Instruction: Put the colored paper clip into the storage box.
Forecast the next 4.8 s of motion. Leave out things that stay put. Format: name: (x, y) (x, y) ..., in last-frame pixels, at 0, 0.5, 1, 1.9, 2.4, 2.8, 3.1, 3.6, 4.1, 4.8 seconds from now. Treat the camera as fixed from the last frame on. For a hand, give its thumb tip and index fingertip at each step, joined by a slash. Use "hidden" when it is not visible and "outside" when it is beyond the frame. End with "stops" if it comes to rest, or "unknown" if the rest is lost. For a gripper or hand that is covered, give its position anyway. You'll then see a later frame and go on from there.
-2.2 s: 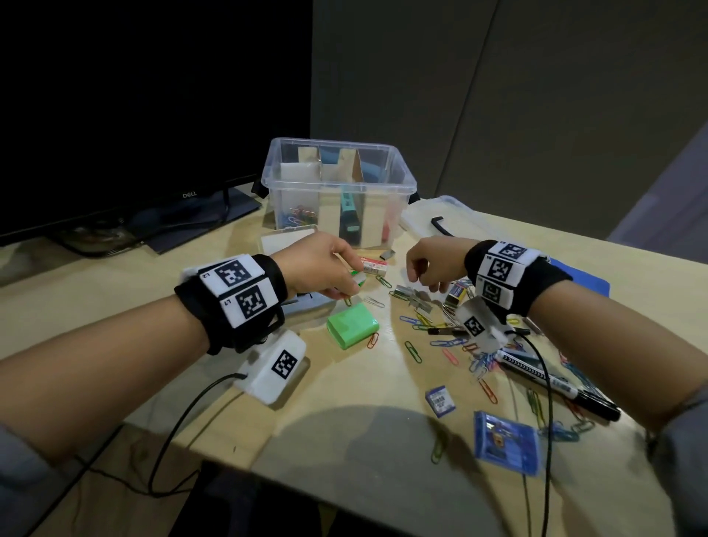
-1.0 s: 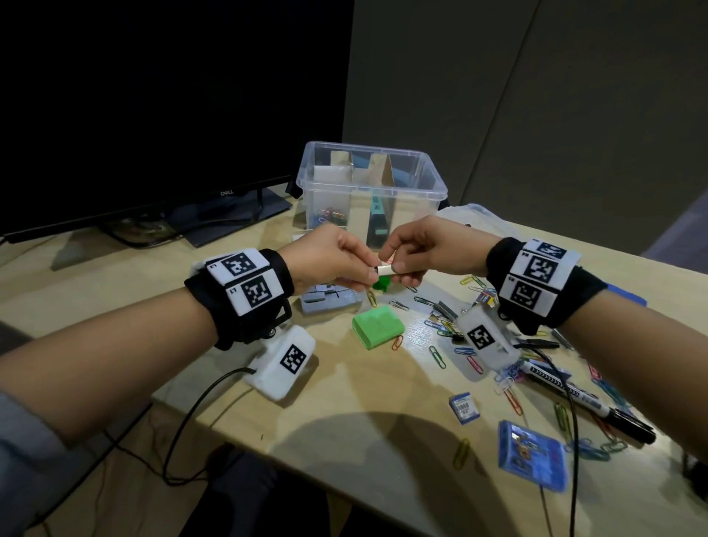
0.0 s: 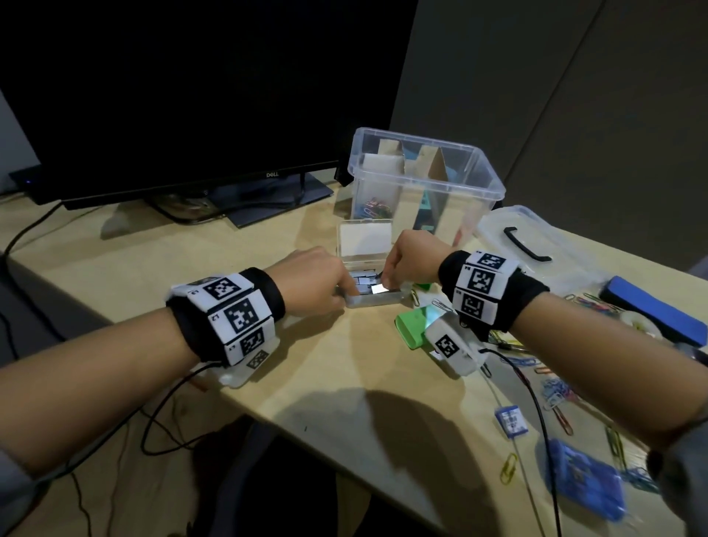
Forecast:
silver staple strip: hidden hidden hidden (491, 317) (491, 317) (491, 317) (494, 320) (499, 283) (453, 245) (372, 252)
left hand: (348, 295)/(363, 289) (355, 302)/(362, 289) (367, 297)/(367, 291) (369, 329)/(389, 277) (401, 322)/(418, 274) (490, 307)/(502, 287) (490, 315)/(492, 305) (490, 281)/(493, 277) (452, 243)/(453, 236) (365, 250)/(368, 240)
right hand: (388, 281)/(385, 282) (390, 283)/(384, 285) (440, 248)/(437, 245) (466, 272)/(464, 267) (489, 282)/(492, 280) (538, 296)/(528, 294) (543, 309)/(540, 301) (516, 291)/(515, 279) (463, 250)/(460, 240) (375, 253)/(369, 244)

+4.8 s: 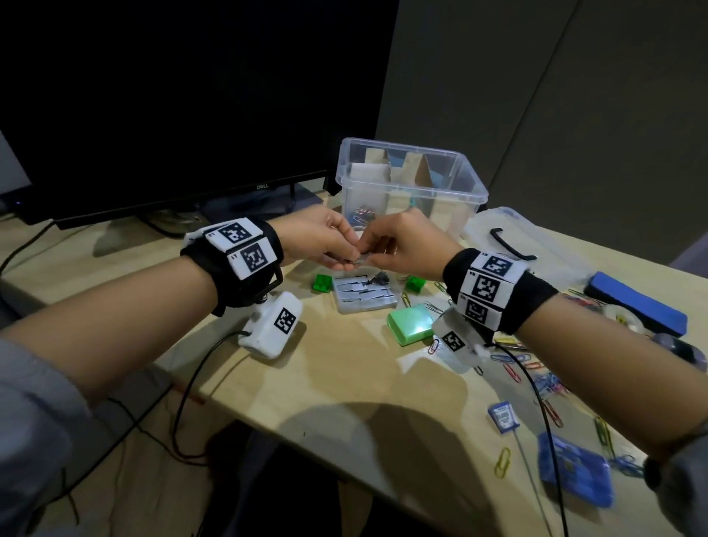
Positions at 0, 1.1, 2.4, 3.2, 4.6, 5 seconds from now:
left hand: (355, 257)/(358, 247) (349, 301)/(337, 259) (359, 305)/(356, 269) (358, 304)/(354, 269) (332, 301)/(321, 254) (421, 347)/(421, 298)
right hand: (365, 259)/(359, 251) (356, 267)/(346, 267) (407, 279)/(411, 274) (471, 296)/(443, 282) (431, 289)/(403, 278) (488, 306)/(444, 305)

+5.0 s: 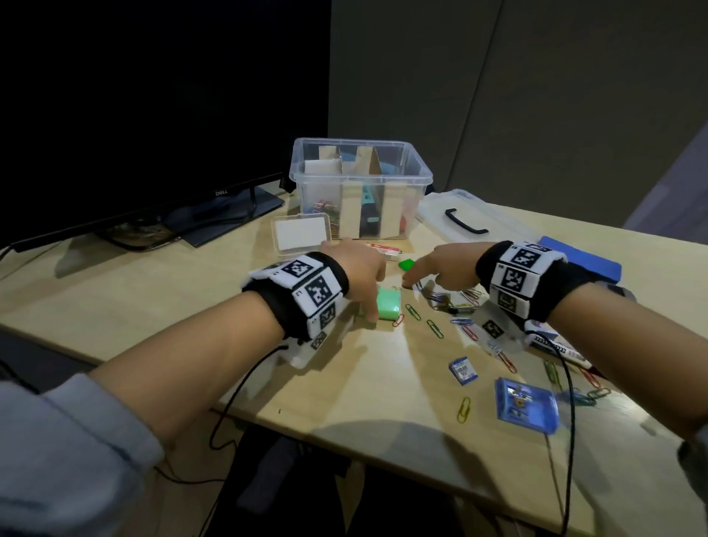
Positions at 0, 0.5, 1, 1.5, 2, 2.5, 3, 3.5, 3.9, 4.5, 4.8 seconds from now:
light green block: (387, 303) (386, 306) (379, 268) (367, 262) stops
bunch of colored paper clips: hidden hidden hidden hidden (412, 310) (414, 315) (420, 314) (414, 310) (411, 306) (369, 250) (330, 160)
bunch of colored paper clips: hidden hidden hidden hidden hidden (429, 311) (435, 310) (423, 317) (419, 309) (427, 284) (410, 210)
left hand: (383, 319)/(382, 277) (376, 324)/(377, 292) (365, 286)/(361, 261) (385, 299)/(385, 273) (404, 322)/(384, 300) (409, 319)/(400, 297) (419, 325)/(400, 305) (412, 322)/(406, 294) (404, 310)/(400, 300) (366, 254)/(363, 253) (330, 159)/(326, 158)
right hand: (442, 276)/(405, 281) (456, 245)/(416, 244) (434, 257)/(420, 251) (452, 297)/(423, 298) (431, 318)/(450, 292) (442, 294)/(432, 291) (455, 290)/(429, 294) (424, 342)/(412, 297) (424, 313)/(421, 298) (436, 283)/(433, 282) (412, 206)/(410, 205)

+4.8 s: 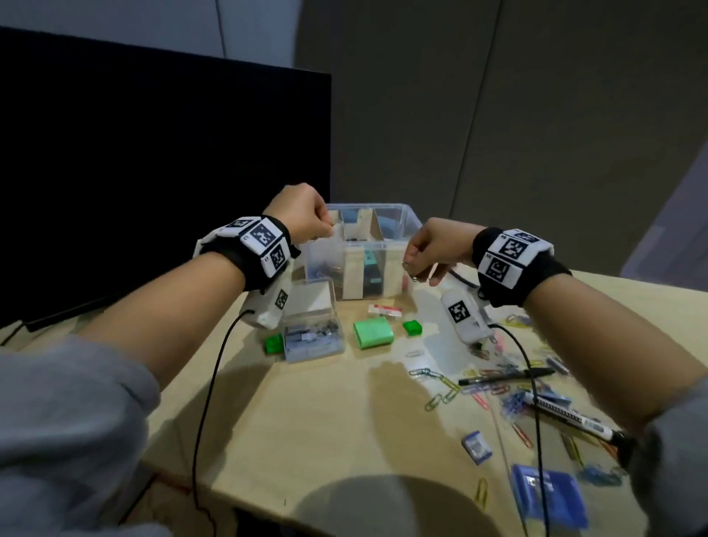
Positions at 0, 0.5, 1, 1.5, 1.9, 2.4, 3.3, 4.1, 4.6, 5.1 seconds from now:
clear plastic storage box: (360, 251) (360, 251) (359, 249) (360, 252) (357, 251) (360, 249) (359, 248) (375, 267) (377, 266) (391, 268)
bunch of colored paper clips: (410, 275) (348, 215) (331, 225) (333, 218) hidden hidden hidden hidden hidden hidden
colored paper clip: (419, 372) (419, 372) (419, 372) (419, 372) (419, 372) (419, 372) (412, 364) (368, 232) hidden hidden
left hand: (332, 229)/(328, 228) (331, 231)/(328, 228) (307, 221)/(297, 208) (308, 226)/(299, 210) (303, 233)/(294, 214) (307, 228)/(294, 211) (305, 227)/(295, 208) (323, 243)/(312, 219) (322, 237)/(315, 220) (438, 328)/(447, 316)
right hand: (412, 270)/(410, 270) (347, 214)/(349, 216) (330, 219)/(329, 216) (338, 214)/(329, 207) (348, 229)/(342, 209) (438, 397)/(415, 341) (426, 366)/(420, 361) (369, 221)/(369, 223) (367, 238)/(363, 235) (447, 258)/(432, 241)

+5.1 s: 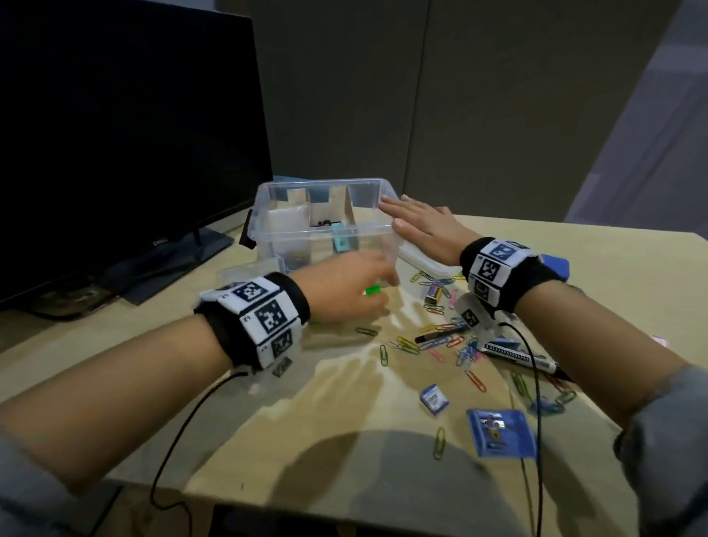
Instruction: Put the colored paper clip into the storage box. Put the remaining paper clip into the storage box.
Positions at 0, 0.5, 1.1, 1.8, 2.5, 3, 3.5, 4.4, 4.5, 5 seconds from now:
thin black pen: (445, 332) (451, 328) (344, 266) (320, 207) hidden hidden hidden hidden hidden hidden
small bunch of colored paper clips: hidden hidden hidden (408, 345) (408, 345) (419, 350) (429, 355) (417, 350) (417, 349) (413, 341)
left hand: (391, 292)/(400, 279) (437, 338)/(426, 329) (342, 214)/(350, 211) (332, 172)/(300, 129) (379, 373)/(372, 330) (437, 347)/(467, 319) (383, 368)/(443, 350) (422, 375)/(406, 335) (419, 367)/(413, 341) (411, 336)/(414, 330)
right hand: (396, 219)/(380, 203) (395, 224)/(381, 206) (393, 219)/(379, 209) (388, 223)/(379, 208) (386, 228)/(378, 212) (407, 212)/(387, 202) (413, 226)/(393, 212) (398, 225)/(386, 214) (397, 226)/(386, 213) (397, 239)/(388, 212)

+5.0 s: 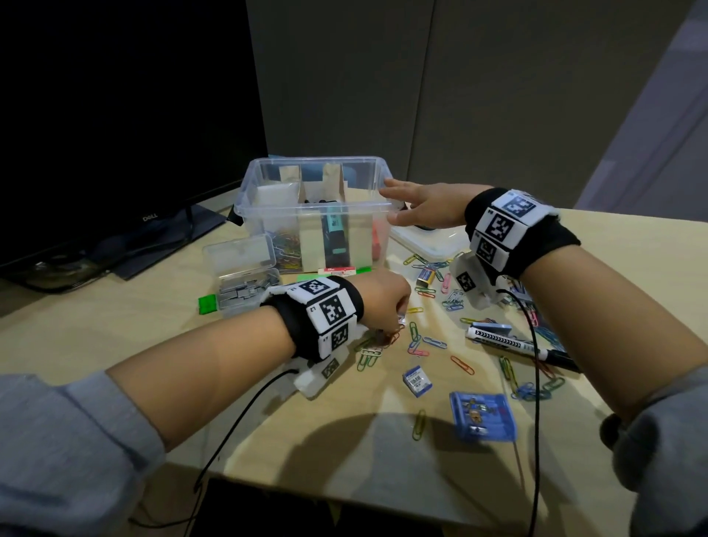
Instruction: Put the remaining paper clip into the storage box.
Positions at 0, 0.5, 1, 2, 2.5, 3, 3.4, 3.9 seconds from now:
small bunch of colored paper clips: (399, 322) (296, 166) hidden hidden hidden hidden hidden hidden
nine-volt battery: (424, 279) (424, 279) (424, 279) (422, 277) (424, 309) stops
left hand: (397, 317)/(401, 312) (297, 169)/(299, 163) (318, 177)/(312, 174) (364, 370)/(393, 327) (363, 371)/(390, 326) (362, 374)/(379, 323) (360, 374)/(377, 320) (357, 396)/(383, 342)
right hand: (385, 218)/(379, 190) (383, 218)/(377, 189) (388, 219)/(377, 188) (439, 273)/(415, 253) (442, 294)/(393, 297) (451, 283)/(459, 285) (439, 270)/(405, 265) (425, 295)/(388, 291)

